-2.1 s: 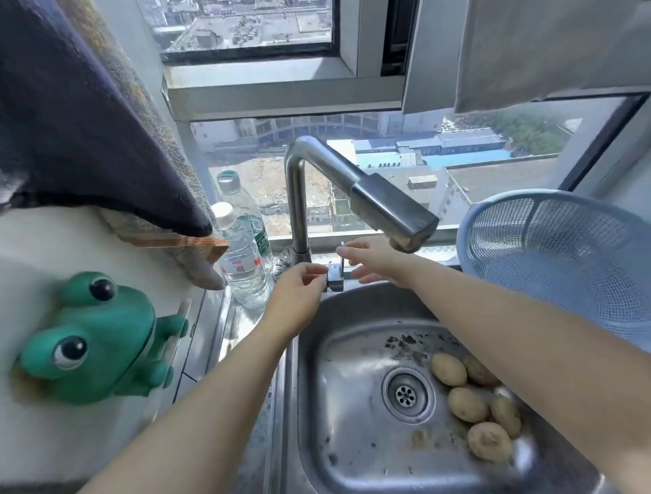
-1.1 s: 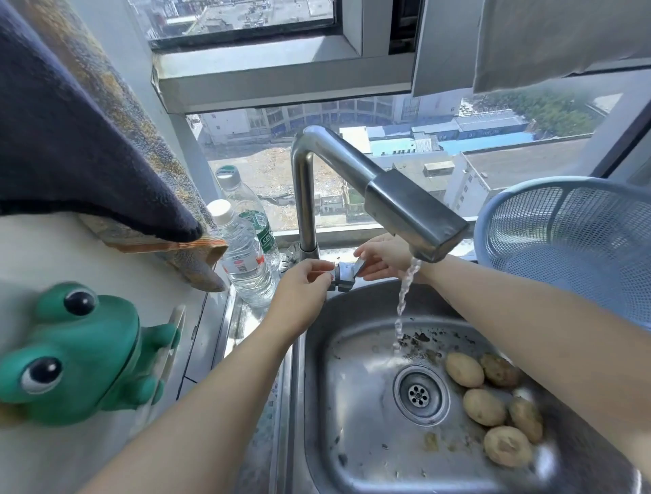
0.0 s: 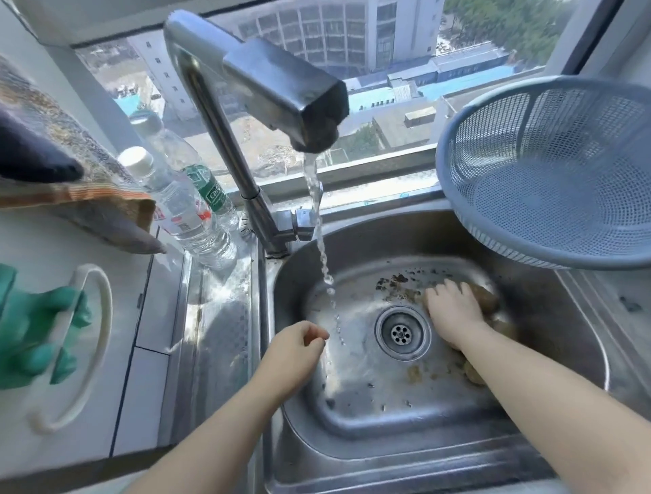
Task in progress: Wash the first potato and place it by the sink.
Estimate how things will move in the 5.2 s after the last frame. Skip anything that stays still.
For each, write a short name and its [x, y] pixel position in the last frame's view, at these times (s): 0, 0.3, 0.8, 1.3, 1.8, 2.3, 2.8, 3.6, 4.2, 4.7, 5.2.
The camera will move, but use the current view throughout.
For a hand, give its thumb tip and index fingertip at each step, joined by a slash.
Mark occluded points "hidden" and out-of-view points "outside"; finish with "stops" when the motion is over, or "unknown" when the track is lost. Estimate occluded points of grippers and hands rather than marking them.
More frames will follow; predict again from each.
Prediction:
yellow potato: [435, 303] [435, 302] [362, 322] [331, 320] [327, 342] [317, 325] [312, 327] [308, 324] stops
left hand: [320, 335]/[329, 332] [321, 335]/[331, 332] [307, 328]/[315, 321] [337, 293]/[355, 293] [331, 300]/[346, 300] [314, 285]/[342, 295] [314, 295]/[321, 296] [328, 291]/[342, 309] [322, 284]/[343, 306] [317, 284]/[347, 314] [299, 292]/[336, 330]
right hand: [439, 305]/[430, 292] [442, 301]/[434, 283] [351, 336]/[359, 289] [327, 315]/[336, 287] [333, 286]/[315, 304] [313, 288]/[313, 280] [325, 295]/[306, 291] [328, 284]/[306, 289] [330, 269]/[310, 283] [318, 274]/[315, 282] [328, 283]/[310, 282]

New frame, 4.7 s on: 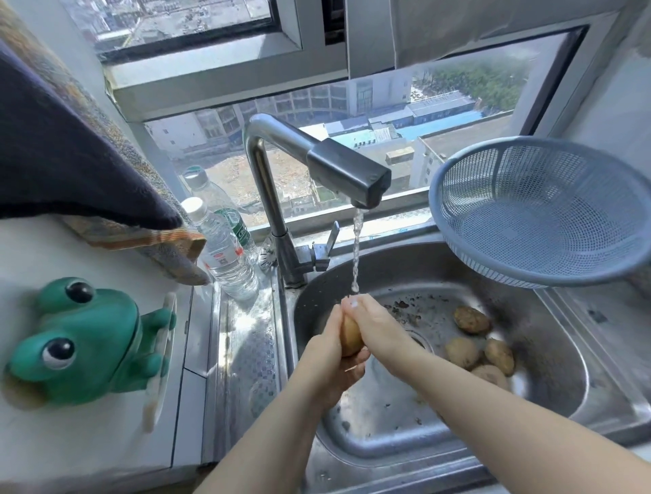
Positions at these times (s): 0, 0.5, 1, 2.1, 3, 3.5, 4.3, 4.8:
left hand: [341, 305]/[368, 330] [324, 313]/[357, 346] [324, 310]/[359, 338] [342, 327]/[349, 340] [347, 307]/[352, 296] [350, 302]/[351, 301] [375, 307]/[357, 298] [330, 306]/[353, 307]
right hand: [342, 297]/[338, 304] [351, 304]/[335, 303] [338, 315]/[337, 303] [360, 308]/[357, 327] [359, 304]/[354, 310] [343, 317]/[345, 302] [367, 295]/[347, 326] [336, 317]/[344, 306]

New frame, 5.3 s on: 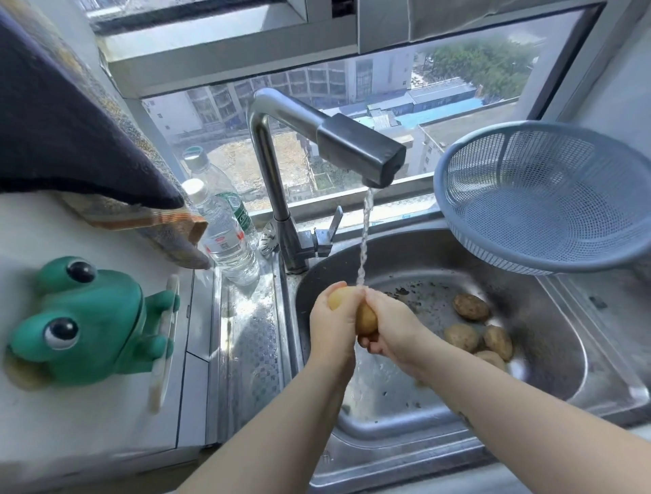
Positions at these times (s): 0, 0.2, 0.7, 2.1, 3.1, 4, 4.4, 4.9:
yellow potato: [355, 311] [352, 310] [353, 306] [365, 295] [350, 305] [296, 339] [251, 316] [252, 317]
left hand: [366, 289]/[351, 282] [338, 290]/[349, 294] [372, 289]/[349, 279] [351, 276]/[360, 271] [329, 293]/[343, 295] [291, 336]/[281, 323] [253, 344]/[247, 321] [295, 357]/[303, 349]
right hand: [362, 287]/[346, 304] [343, 310]/[344, 285] [366, 283]/[346, 290] [380, 266]/[360, 294] [339, 322]/[347, 291] [280, 363]/[295, 323] [242, 325]/[256, 294] [304, 366]/[299, 349]

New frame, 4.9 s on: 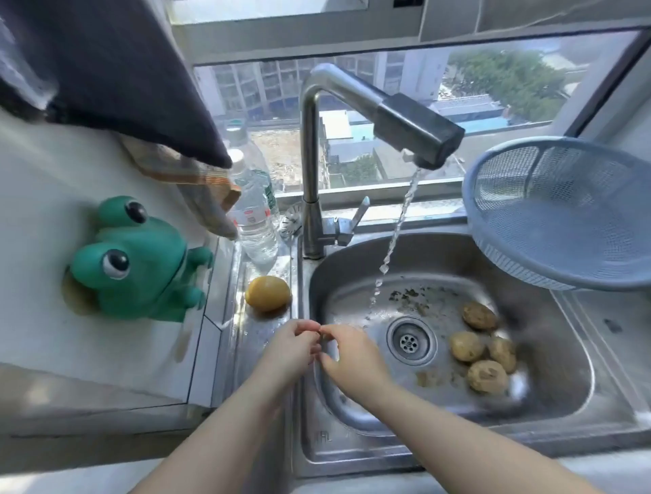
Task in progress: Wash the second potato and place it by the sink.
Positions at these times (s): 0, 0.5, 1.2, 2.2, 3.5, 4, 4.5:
yellow potato: [467, 346] [473, 346] [423, 330] [387, 316] [377, 305] [374, 304] [382, 295]
left hand: [311, 337]/[320, 330] [428, 347]/[435, 345] [411, 342]/[420, 340] [399, 290]/[396, 288] [370, 271]/[393, 284] [386, 273]/[394, 300] [372, 266]/[400, 294]
right hand: [318, 348]/[314, 330] [476, 351]/[469, 338] [414, 345]/[414, 314] [385, 286]/[374, 289] [384, 296]/[363, 284] [375, 275]/[359, 281] [381, 267]/[375, 270]

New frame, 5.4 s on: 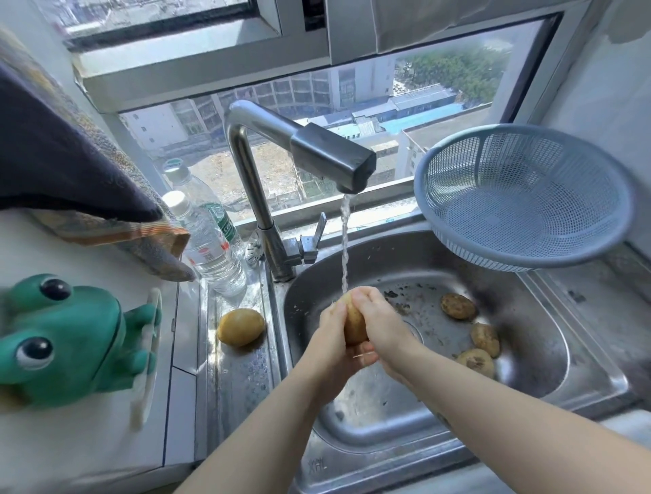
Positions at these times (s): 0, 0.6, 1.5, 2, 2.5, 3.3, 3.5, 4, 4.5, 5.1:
yellow potato: [354, 318] [356, 315] [341, 314] [344, 316] [347, 318] [346, 312] [337, 310] [353, 309] [327, 312] [352, 311]
left hand: [344, 298]/[363, 301] [358, 290]/[365, 293] [327, 291]/[347, 303] [320, 301]/[345, 319] [340, 291]/[351, 323] [351, 296]/[361, 321] [326, 312]/[338, 325] [338, 284]/[369, 318] [305, 296]/[326, 306] [361, 315]/[359, 297]
right hand: [355, 288]/[345, 292] [360, 288]/[348, 287] [350, 283]/[328, 280] [327, 296]/[328, 287] [347, 294]/[340, 286] [358, 286]/[337, 291] [322, 308]/[332, 279] [361, 273]/[341, 289] [340, 290]/[324, 285] [362, 276]/[342, 289]

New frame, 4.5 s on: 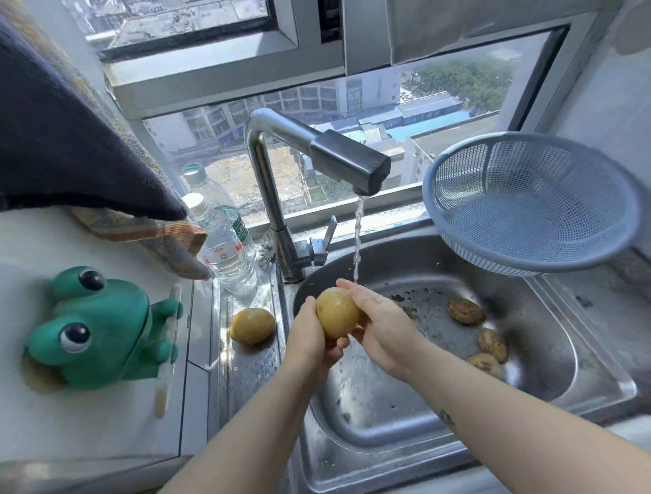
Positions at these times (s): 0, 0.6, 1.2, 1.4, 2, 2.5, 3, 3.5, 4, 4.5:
yellow potato: [338, 312] [362, 311] [358, 302] [360, 303] [359, 306] [369, 308] stops
left hand: [316, 296]/[336, 306] [371, 315]/[369, 298] [339, 279]/[358, 285] [356, 299]/[365, 288] [340, 283]/[364, 293] [372, 309]/[381, 296] [363, 294]/[371, 277] [364, 299]/[367, 278] [366, 306]/[370, 282] [358, 302]/[370, 288]
right hand: [351, 290]/[335, 285] [371, 278]/[352, 290] [345, 317]/[349, 266] [351, 322]/[347, 274] [345, 327]/[345, 275] [357, 335]/[357, 289] [362, 333]/[364, 287] [362, 331]/[361, 285] [361, 327]/[360, 284] [363, 334]/[356, 293]

